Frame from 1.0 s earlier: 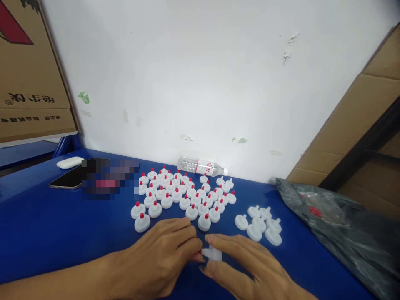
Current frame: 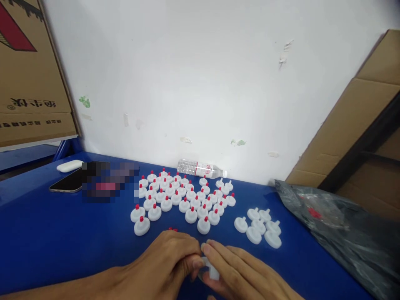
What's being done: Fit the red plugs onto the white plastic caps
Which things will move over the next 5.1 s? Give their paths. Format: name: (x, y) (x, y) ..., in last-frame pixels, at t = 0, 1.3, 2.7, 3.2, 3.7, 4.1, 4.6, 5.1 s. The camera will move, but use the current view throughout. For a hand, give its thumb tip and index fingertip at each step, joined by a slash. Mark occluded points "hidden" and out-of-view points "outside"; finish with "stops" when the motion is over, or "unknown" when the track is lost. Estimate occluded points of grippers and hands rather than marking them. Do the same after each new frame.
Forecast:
white plastic cap: (212, 268) (213, 266) (214, 260) (214, 260) (214, 255) (211, 261) (211, 269) (210, 267)
left hand: (199, 259)/(199, 272) (201, 262)/(194, 269) (201, 259)/(198, 261) (201, 260)/(204, 256) (199, 256)/(200, 254) (187, 252)/(197, 261) (187, 260)/(193, 274) (198, 264)/(189, 279)
right hand: (215, 281)/(203, 266) (213, 272)/(205, 272) (220, 266)/(212, 271) (218, 271)/(210, 272) (218, 272)/(212, 263) (212, 273)/(206, 271) (216, 275)/(206, 276) (213, 273)/(207, 276)

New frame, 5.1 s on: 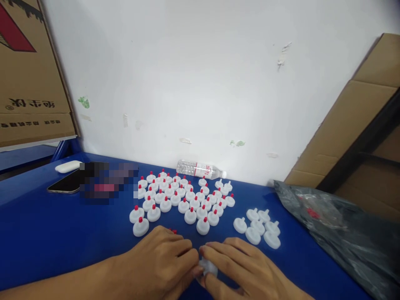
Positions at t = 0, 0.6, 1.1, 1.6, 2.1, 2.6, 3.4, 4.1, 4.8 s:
white plastic cap: (209, 268) (209, 267) (222, 235) (247, 191) (240, 198) stops
white plastic cap: (264, 216) (264, 216) (264, 216) hidden hidden hidden (263, 216) (218, 235) (215, 249)
small red plug: hidden hidden (216, 224) (245, 183) (244, 188) (243, 193) stops
left hand: (196, 265)/(188, 280) (197, 265)/(191, 278) (172, 255)/(202, 223) (182, 237)/(182, 237) (178, 242)/(177, 244) (186, 239)/(187, 241) (183, 234)/(193, 236) (188, 231)/(200, 229) (195, 245)/(207, 239)
right hand: (212, 273)/(205, 277) (214, 264)/(202, 275) (231, 246)/(221, 241) (247, 196)/(241, 190) (244, 196)/(239, 199) (259, 202)/(265, 211) (266, 213)/(261, 213) (220, 244)/(210, 228) (217, 265)/(223, 266)

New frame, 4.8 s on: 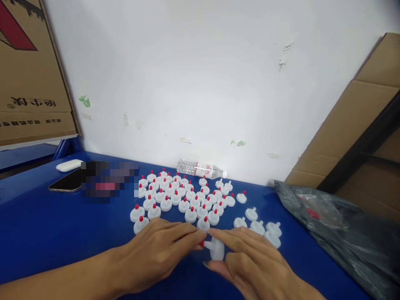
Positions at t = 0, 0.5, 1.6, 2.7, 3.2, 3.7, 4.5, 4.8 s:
white plastic cap: (216, 248) (212, 258) (257, 198) hidden (252, 204) stops
white plastic cap: (251, 214) (251, 214) (251, 214) (246, 193) (223, 234) (217, 251) (214, 269) (219, 245)
small red plug: (202, 243) (199, 252) (257, 191) hidden (256, 198) stops
small red plug: hidden hidden hidden hidden hidden (203, 246) (207, 254) (208, 257)
left hand: (196, 244)/(208, 238) (189, 253)/(193, 270) (163, 257)/(152, 269) (191, 246)/(204, 242) (187, 236)/(207, 229) (198, 251)/(206, 243) (178, 264)/(193, 279) (204, 269)/(203, 265)
right hand: (218, 264)/(224, 265) (219, 276)/(206, 268) (257, 195)/(259, 195) (244, 197)/(246, 191) (227, 239)/(217, 222) (216, 261)/(212, 234) (212, 278)/(206, 252) (223, 253)/(209, 242)

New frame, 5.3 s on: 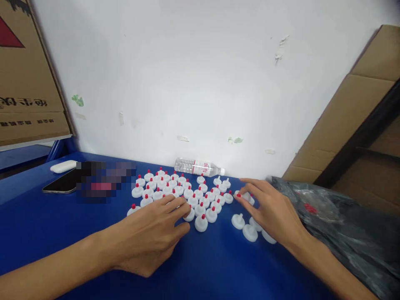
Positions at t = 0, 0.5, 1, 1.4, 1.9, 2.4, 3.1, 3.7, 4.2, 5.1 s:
white plastic cap: (244, 198) (239, 206) stops
white plastic cap: (238, 221) (238, 221) (237, 221) (228, 213) (213, 243) (212, 247) (212, 262) (230, 212) (231, 216) (231, 216)
white plastic cap: (249, 232) (249, 232) (249, 232) (249, 232) (249, 232) (249, 232) (249, 232) (249, 232) (249, 232) (231, 215)
small red plug: hidden hidden (180, 238) (187, 240) (198, 242) (199, 245) (199, 253) (230, 206) (235, 210) (235, 210)
left hand: (179, 241)/(175, 239) (169, 242)/(178, 238) (180, 240)/(179, 240) (188, 236)/(190, 243) (193, 244)/(197, 248) (192, 248)/(199, 251) (193, 250)/(199, 260) (175, 244)/(175, 241) (165, 252)/(168, 244) (171, 242)/(169, 246)
right hand: (241, 196)/(242, 196) (244, 195)/(246, 199) (236, 217)/(239, 219) (227, 219)/(225, 210) (209, 258)/(206, 230) (208, 261)/(206, 233) (208, 272)/(204, 240) (231, 210)/(230, 209) (244, 219)/(246, 211) (232, 221)/(225, 210)

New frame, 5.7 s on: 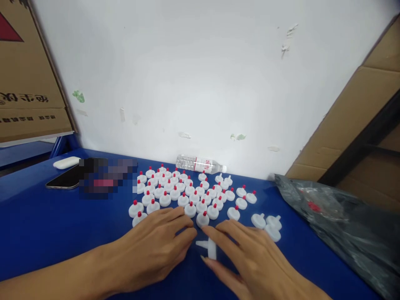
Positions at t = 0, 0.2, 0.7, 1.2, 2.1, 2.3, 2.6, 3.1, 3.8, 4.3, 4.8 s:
white plastic cap: (209, 247) (209, 250) (214, 246) (211, 262) (229, 245) (232, 242) (232, 246) stops
white plastic cap: (258, 221) (258, 221) (258, 221) (258, 221) (258, 221) (258, 221) (258, 221) (252, 208) (213, 240) (215, 249) (212, 254)
small red plug: hidden hidden (197, 240) hidden hidden hidden (236, 239) stops
small red plug: hidden hidden hidden hidden hidden hidden hidden hidden hidden (199, 242) (199, 251)
left hand: (187, 240)/(192, 244) (190, 242)/(199, 246) (198, 245)/(201, 237) (190, 251)/(195, 264) (174, 235)/(172, 230) (174, 233)/(170, 232) (180, 234)/(176, 237) (191, 233)/(197, 234) (189, 238)/(206, 238) (200, 244)/(202, 244) (195, 252)/(199, 257)
right hand: (210, 259)/(202, 229) (209, 264)/(203, 232) (212, 259)/(205, 229) (211, 276)/(203, 240) (213, 244)/(214, 247) (217, 234)/(216, 233) (250, 201)/(255, 202) (252, 209)/(244, 200) (214, 247)/(204, 225) (213, 262)/(211, 249) (218, 269)/(203, 264)

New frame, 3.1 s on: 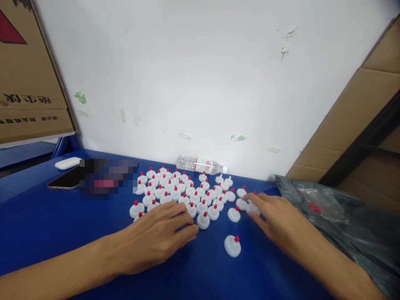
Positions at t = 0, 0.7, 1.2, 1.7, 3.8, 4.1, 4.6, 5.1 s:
white plastic cap: (252, 209) (214, 240) (215, 249) (212, 254) (246, 220) stops
white plastic cap: (274, 223) (274, 223) (274, 223) (274, 223) (265, 208) (250, 190) (221, 232) (216, 246)
small red plug: hidden hidden (200, 243) (200, 252) (250, 214) stops
left hand: (191, 234)/(198, 234) (189, 238)/(206, 238) (200, 244)/(202, 244) (196, 252)/(200, 257) (187, 219)/(177, 220) (185, 206)/(190, 205) (190, 231)/(204, 224) (200, 243)/(207, 236)
right hand: (252, 210)/(244, 201) (215, 247)/(204, 225) (214, 262)/(211, 249) (218, 269)/(203, 264) (268, 204)/(270, 208) (249, 195)/(250, 186) (221, 238)/(216, 220) (211, 257)/(210, 229)

